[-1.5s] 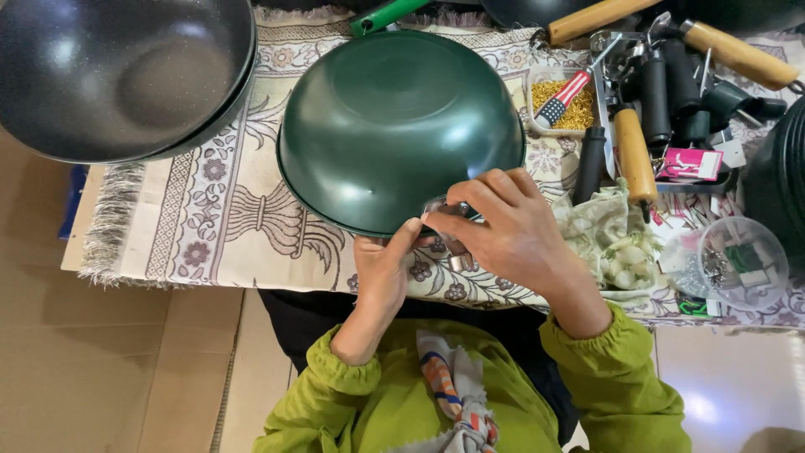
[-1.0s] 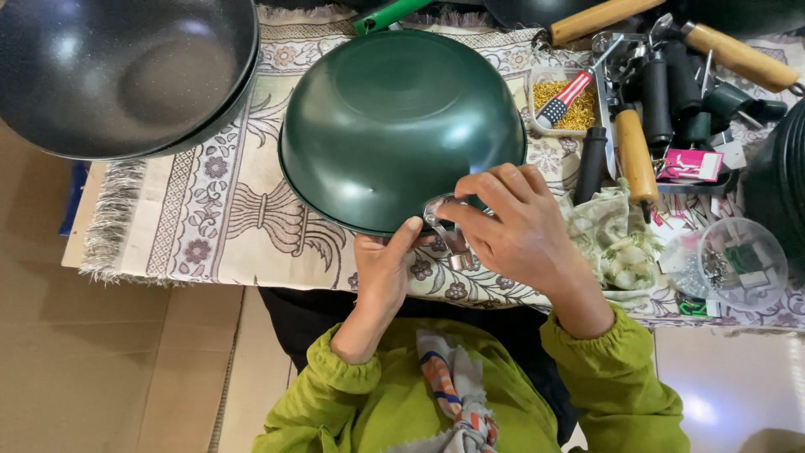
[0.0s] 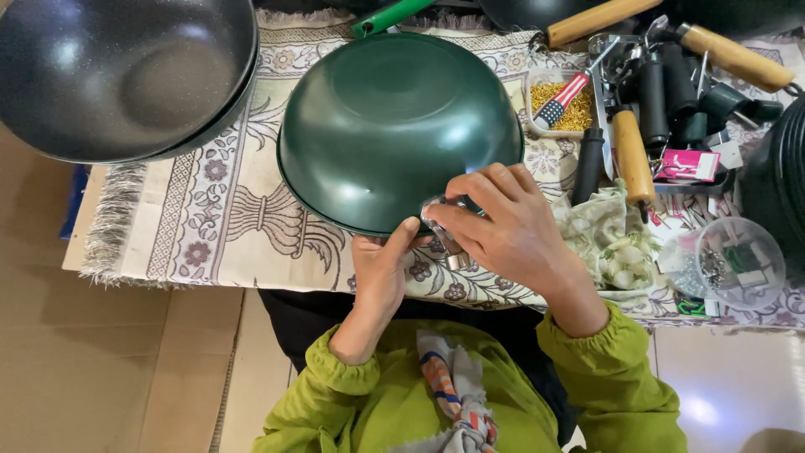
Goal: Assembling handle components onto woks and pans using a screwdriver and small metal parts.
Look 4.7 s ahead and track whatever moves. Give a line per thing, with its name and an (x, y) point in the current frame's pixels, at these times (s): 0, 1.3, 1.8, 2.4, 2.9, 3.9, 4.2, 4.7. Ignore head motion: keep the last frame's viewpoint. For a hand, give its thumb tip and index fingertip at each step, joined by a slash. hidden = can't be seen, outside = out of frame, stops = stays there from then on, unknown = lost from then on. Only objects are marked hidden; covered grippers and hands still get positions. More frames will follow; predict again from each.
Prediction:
metal handle bracket: (445, 232) (445, 241) (429, 243) (433, 238) (435, 230) (431, 232) (436, 232) (445, 232)
left hand: (416, 222)/(404, 200) (416, 227)/(402, 201) (396, 223)/(385, 199) (399, 222)/(393, 197) (412, 220)/(390, 188) (407, 219)/(384, 186) (422, 229)/(395, 189) (435, 229)/(409, 190)
right hand: (439, 206)/(437, 215) (418, 223)/(434, 221) (537, 180)/(539, 178) (532, 195)/(543, 190) (445, 228)/(452, 229) (432, 231)/(432, 215) (438, 234)/(449, 227) (444, 241)/(443, 209)

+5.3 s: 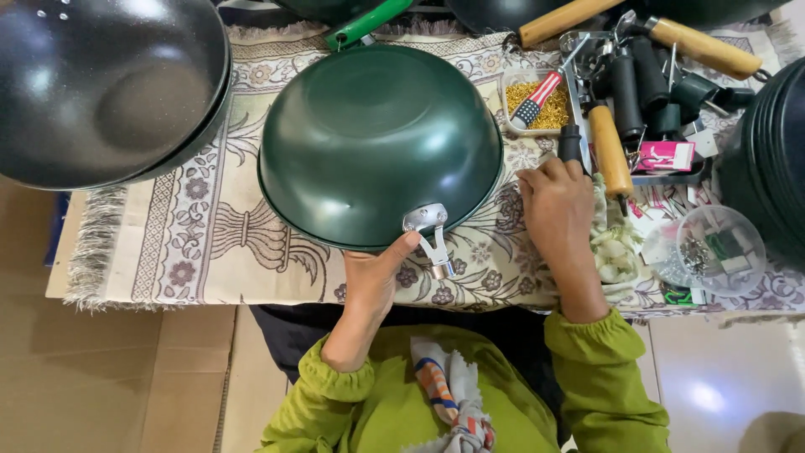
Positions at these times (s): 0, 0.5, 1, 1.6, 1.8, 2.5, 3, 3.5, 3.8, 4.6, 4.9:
right hand: (520, 179)/(521, 177) (512, 194)/(520, 191) (448, 204)/(451, 204) (430, 205)/(433, 211) (428, 207)/(436, 209) (429, 207)/(430, 205) (430, 215)/(430, 213) (426, 214)/(429, 210) (425, 214)/(430, 209) (426, 215)/(428, 210) (425, 216)/(425, 215)

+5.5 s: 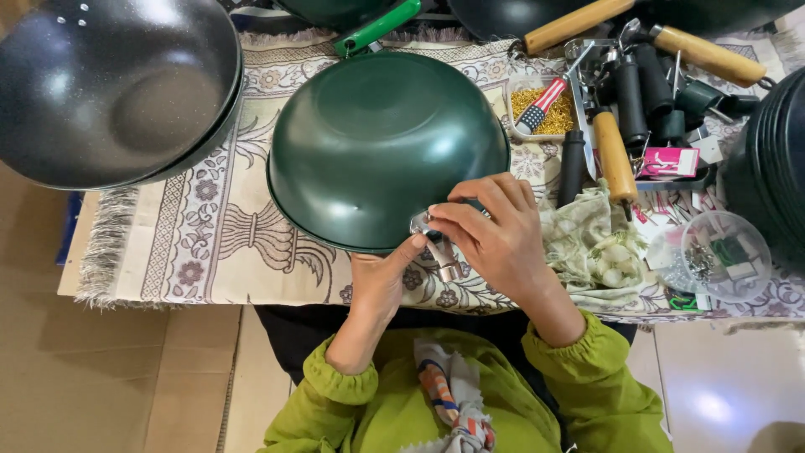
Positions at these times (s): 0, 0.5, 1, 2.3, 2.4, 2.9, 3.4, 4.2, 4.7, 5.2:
green wok with black interior: (389, 151) (388, 152) (387, 152) (388, 152) (388, 152) (387, 152) (388, 153) (390, 151) (392, 154) (422, 109)
metal handle bracket: (436, 242) (434, 241) (433, 242) (435, 243) (435, 244) (435, 244) (435, 244) (431, 240) (430, 245) (462, 263)
left hand: (424, 238)/(400, 199) (423, 236)/(396, 194) (425, 237)/(401, 198) (424, 236)/(401, 198) (422, 237)/(398, 200) (422, 237)/(397, 200) (423, 238)/(396, 197) (393, 235)/(384, 209) (392, 240)/(394, 218) (364, 283)/(331, 239)
right hand: (431, 216)/(433, 211) (433, 222)/(437, 210) (436, 221)/(429, 213) (427, 217)/(431, 213) (431, 220)/(429, 216) (430, 219)/(431, 215) (431, 219)/(428, 214) (521, 188)/(565, 164) (480, 163)/(460, 163) (494, 182)/(482, 150)

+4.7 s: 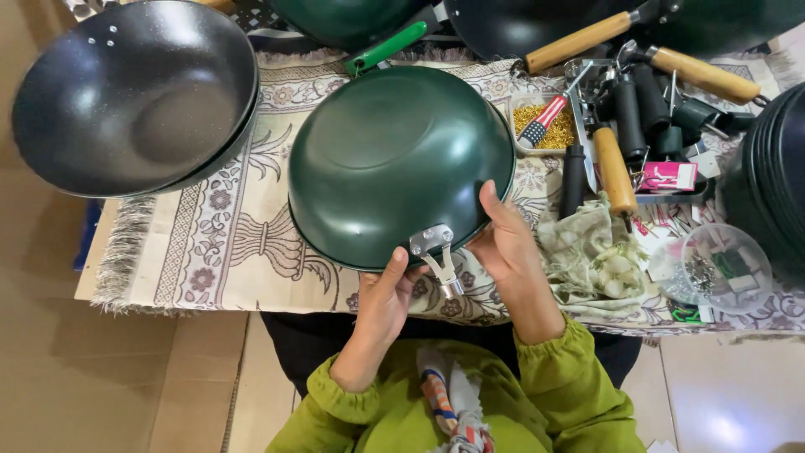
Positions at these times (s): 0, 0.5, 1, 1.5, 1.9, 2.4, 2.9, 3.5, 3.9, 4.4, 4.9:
green wok with black interior: (401, 167) (431, 126) (368, 175) (376, 175) (383, 192) (391, 199) (405, 204) (410, 208) (417, 209) (432, 208) (452, 208)
metal handle bracket: (436, 255) (468, 272) (513, 292) (494, 281) (413, 302) (316, 327) (262, 218) (261, 184) (265, 182) (280, 180) (302, 178)
American-flag screwdriver: (546, 117) (546, 117) (546, 117) (546, 117) (546, 117) (546, 117) (546, 117) (561, 102) (560, 105) (624, 98) (486, 155)
left hand: (400, 250)/(402, 229) (373, 291)/(341, 249) (330, 322)/(328, 229) (358, 273)/(343, 242) (314, 270)/(313, 253) (255, 190)/(280, 189) (235, 283)/(251, 235) (250, 231)/(258, 201) (288, 196)/(284, 172) (305, 196)/(294, 190) (326, 194)/(315, 189)
right hand: (485, 177)/(466, 177) (499, 194)/(488, 164) (423, 291)/(387, 275) (387, 288)/(373, 279) (397, 338)/(393, 294) (480, 275)/(474, 271) (409, 343)/(410, 300) (531, 130)/(542, 117) (515, 118)/(550, 114) (635, 120)/(640, 106) (497, 181)/(497, 146)

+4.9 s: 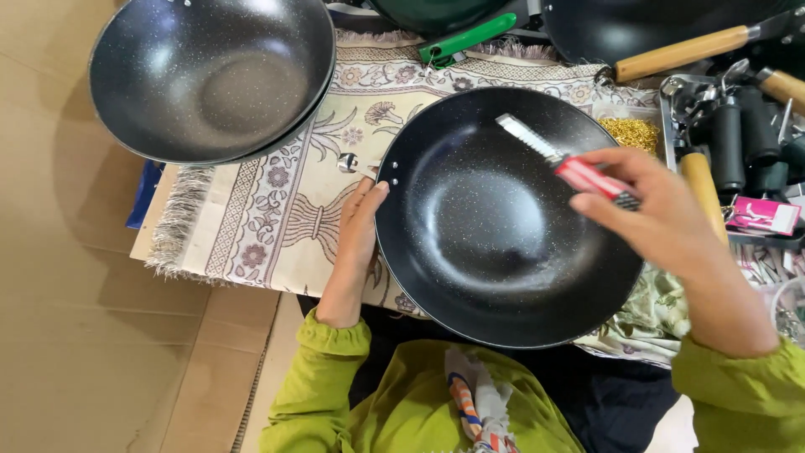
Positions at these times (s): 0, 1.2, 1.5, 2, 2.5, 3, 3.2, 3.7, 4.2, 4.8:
American-flag screwdriver: (581, 175) (465, 183) (464, 182) (466, 184) (464, 181) (464, 184) (466, 180) (462, 181) (467, 182) (470, 195)
left hand: (384, 186)/(368, 177) (383, 189)/(388, 183) (391, 184)/(396, 169) (392, 182)/(393, 161) (384, 191)/(384, 176) (379, 190)/(383, 176) (389, 182)/(391, 163) (380, 192)/(381, 176) (390, 183)/(392, 164) (386, 185)/(396, 187)
right hand: (574, 200)/(577, 162) (479, 196)/(478, 173) (473, 196)/(476, 175) (480, 211)/(481, 170) (476, 191)/(478, 175) (478, 197)/(478, 179) (474, 191)/(475, 172) (469, 191)/(474, 175) (472, 193)/(472, 174) (474, 208)/(472, 186)

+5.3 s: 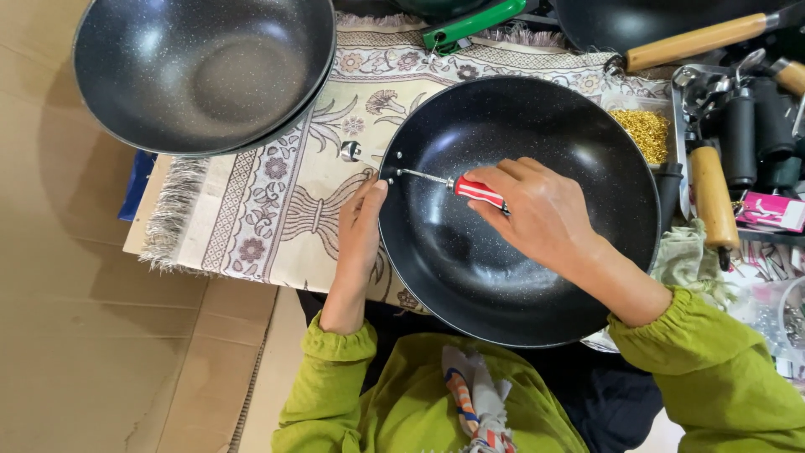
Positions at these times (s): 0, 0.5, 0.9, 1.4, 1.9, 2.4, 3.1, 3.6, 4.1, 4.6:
right hand: (474, 199)/(472, 178) (474, 198)/(472, 177) (475, 199)/(472, 177) (473, 197)/(471, 178) (468, 193)/(470, 177) (478, 188)/(488, 179) (473, 200)/(486, 185) (470, 194)/(477, 181) (479, 201)/(478, 179) (465, 201)/(465, 183)

